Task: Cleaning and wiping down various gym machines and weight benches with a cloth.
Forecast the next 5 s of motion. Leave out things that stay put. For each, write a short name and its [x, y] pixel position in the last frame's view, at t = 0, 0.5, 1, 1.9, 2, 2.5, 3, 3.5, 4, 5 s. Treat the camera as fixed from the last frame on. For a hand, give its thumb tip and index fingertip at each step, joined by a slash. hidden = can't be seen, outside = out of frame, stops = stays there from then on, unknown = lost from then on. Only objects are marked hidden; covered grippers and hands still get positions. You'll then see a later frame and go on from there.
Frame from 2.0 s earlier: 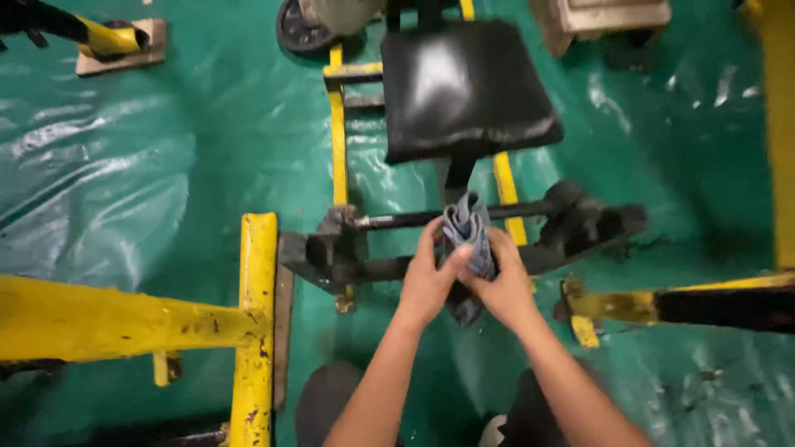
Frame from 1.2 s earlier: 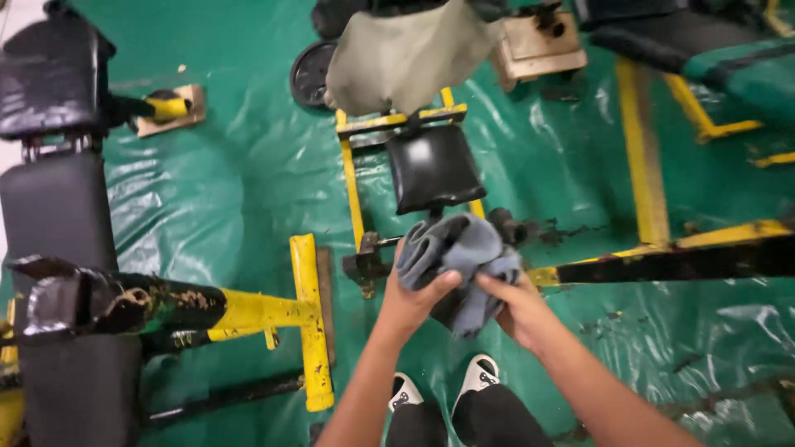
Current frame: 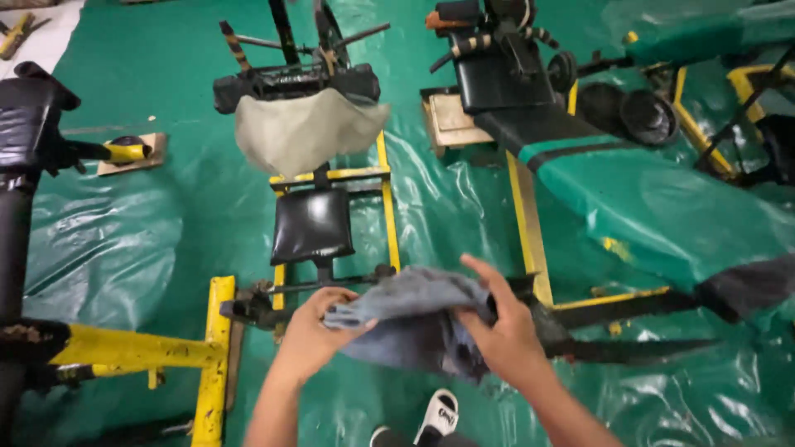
blue-grey cleaning cloth: [414, 319] [473, 378] [533, 358] [635, 391] [640, 378] [547, 345] [588, 297] [473, 287] [533, 250] [537, 266]
left hand: [364, 326]/[352, 303] [408, 308]/[395, 309] [546, 329]/[553, 306] [557, 325]/[570, 299] [549, 313]/[561, 290] [535, 334]/[553, 291] [592, 319]/[599, 272] [677, 306]/[642, 299] [698, 306]/[666, 303] [470, 244]/[468, 241]
right hand: [457, 313]/[462, 261] [482, 387]/[491, 341] [533, 374]/[532, 371] [641, 400]/[664, 371] [632, 362]/[649, 375] [573, 359]/[555, 337] [581, 281]/[563, 256] [510, 305]/[471, 288] [568, 261]/[528, 230] [556, 265]/[533, 254]

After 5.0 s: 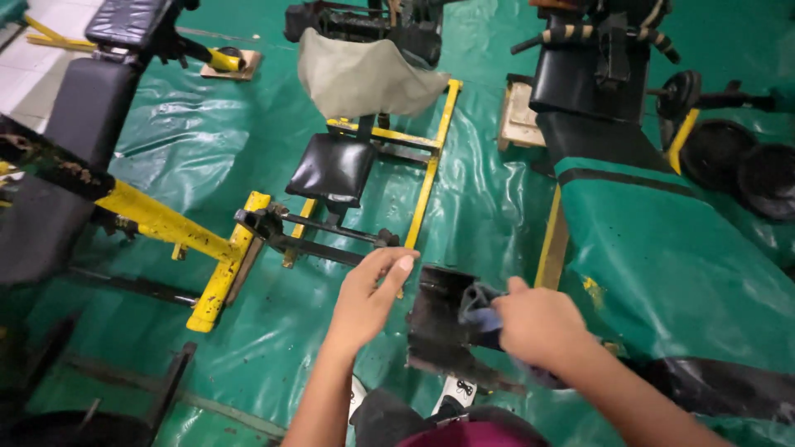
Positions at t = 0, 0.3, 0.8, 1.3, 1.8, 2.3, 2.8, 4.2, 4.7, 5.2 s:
blue-grey cleaning cloth: [484, 314] [423, 296] [442, 292] [497, 316] [554, 334] [572, 350] [461, 386] [439, 380] [496, 305] outside
left hand: [406, 261]/[414, 257] [422, 239]/[434, 237] [416, 252]/[418, 245] [419, 247]/[424, 241] [450, 282]/[454, 262] [398, 280]/[403, 253] [399, 284]/[407, 261] [383, 322]/[391, 305] [410, 421]/[460, 386] [512, 387]/[549, 346]
right hand: [504, 323]/[488, 301] [452, 302]/[427, 284] [488, 334]/[447, 281] [516, 334]/[500, 297] [563, 364]/[566, 322] [560, 364]/[587, 348] [449, 376]/[474, 377] [437, 399]/[451, 358] [501, 352]/[507, 309] outside

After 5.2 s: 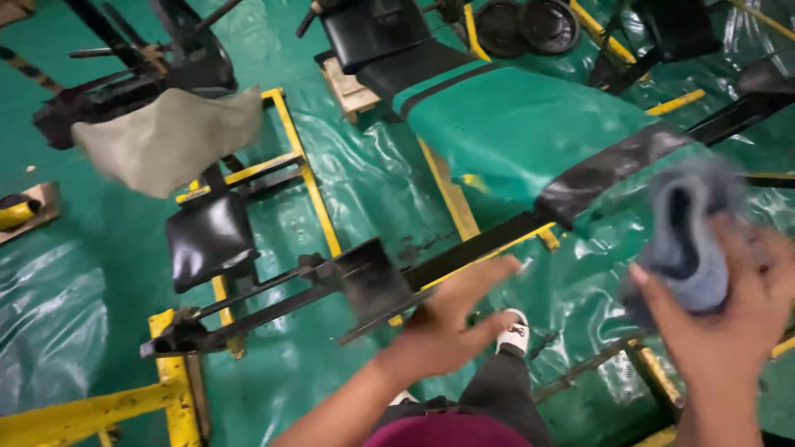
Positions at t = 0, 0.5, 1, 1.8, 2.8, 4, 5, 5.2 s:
blue-grey cleaning cloth: [686, 236] [625, 186] [656, 148] [682, 154] [790, 93] [793, 88] [729, 188] [778, 133]
left hand: [511, 319]/[512, 265] [633, 213]/[612, 169] [652, 216]/[629, 148] [752, 207]/[737, 152] [794, 119]/[722, 93] outside/[743, 88] [786, 91]/[771, 69] outside
right hand: [636, 278]/[695, 240] [622, 215]/[625, 182] [675, 181]/[684, 140] [705, 179]/[705, 153] outside/[780, 85] outside/[794, 83] [736, 167]/[717, 179] [771, 135]/[753, 118]

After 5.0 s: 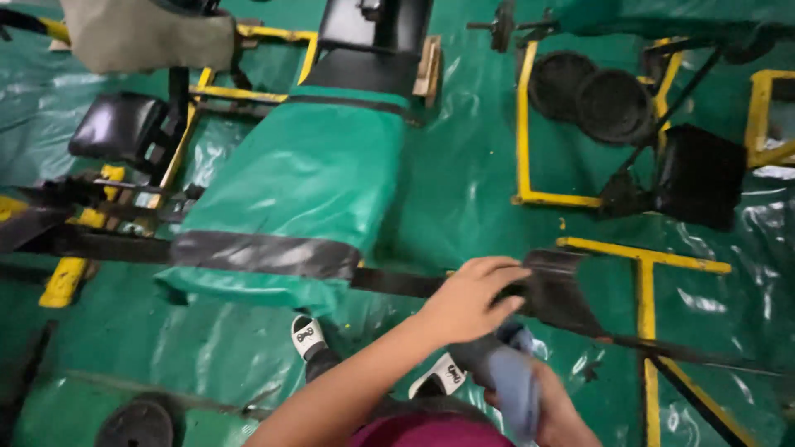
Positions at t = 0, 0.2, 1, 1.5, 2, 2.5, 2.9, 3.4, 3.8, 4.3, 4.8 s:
blue-grey cleaning cloth: [507, 372] [472, 341] [127, 240] [128, 244] [135, 268] [110, 300] [89, 325] [109, 255] [143, 273] [135, 256] [151, 279]
left hand: [517, 305]/[527, 271] [444, 289]/[452, 240] [99, 278]/[94, 241] [102, 281]/[109, 240] outside outside outside outside outside outside outside
right hand: [530, 357]/[510, 355] [461, 337]/[474, 309] [143, 294]/[136, 271] [138, 304]/[127, 269] [127, 284]/[139, 266] unknown

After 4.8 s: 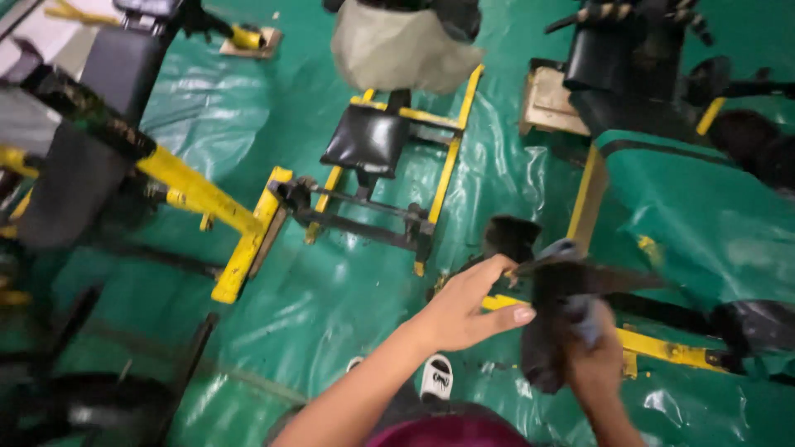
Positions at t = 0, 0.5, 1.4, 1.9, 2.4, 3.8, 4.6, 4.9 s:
blue-grey cleaning cloth: [562, 313] [583, 317] [478, 310] [387, 297] [399, 313] [337, 278] [370, 278] [392, 261]
left hand: [528, 315]/[518, 276] [521, 325]/[514, 274] [409, 326]/[430, 275] [349, 273]/[377, 271] [371, 283]/[380, 271] [275, 276]/[276, 247] [296, 243]/[289, 219] [373, 299]/[379, 271]
right hand: [562, 328]/[576, 301] [568, 330]/[589, 303] [459, 324]/[490, 307] [413, 307]/[422, 272] [432, 339]/[454, 278] [422, 283]/[430, 271] [466, 276]/[480, 251] [403, 311]/[428, 278]

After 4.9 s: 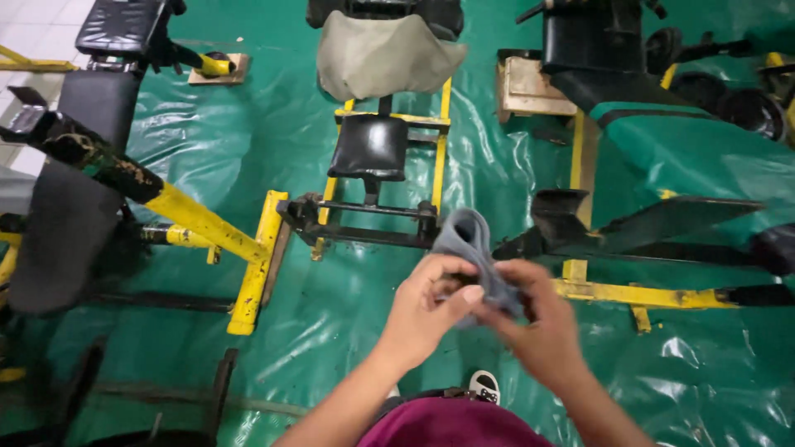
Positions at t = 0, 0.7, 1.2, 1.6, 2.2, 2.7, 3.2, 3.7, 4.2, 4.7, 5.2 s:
blue-grey cleaning cloth: [475, 261] [727, 245] [660, 249] [660, 241] [635, 238] [630, 227] [643, 197] [581, 224] [613, 264] [610, 209] [564, 283]
left hand: [477, 296]/[467, 271] [683, 257]/[715, 238] [613, 252]/[632, 209] [597, 281]/[598, 251] [580, 267]/[599, 242] [554, 209]/[552, 180] [620, 211]/[594, 175] [571, 233]/[547, 204] [569, 273]/[553, 247] [574, 214]/[550, 196] [533, 279]/[514, 271]
right hand: [489, 307]/[505, 272] [666, 292]/[722, 285] [604, 272]/[661, 253] [592, 270]/[655, 257] [586, 266]/[649, 253] [651, 246]/[704, 238] [605, 243]/[667, 196] [585, 242]/[605, 233] [636, 289]/[666, 276] [595, 228]/[637, 208] [583, 306]/[594, 294]

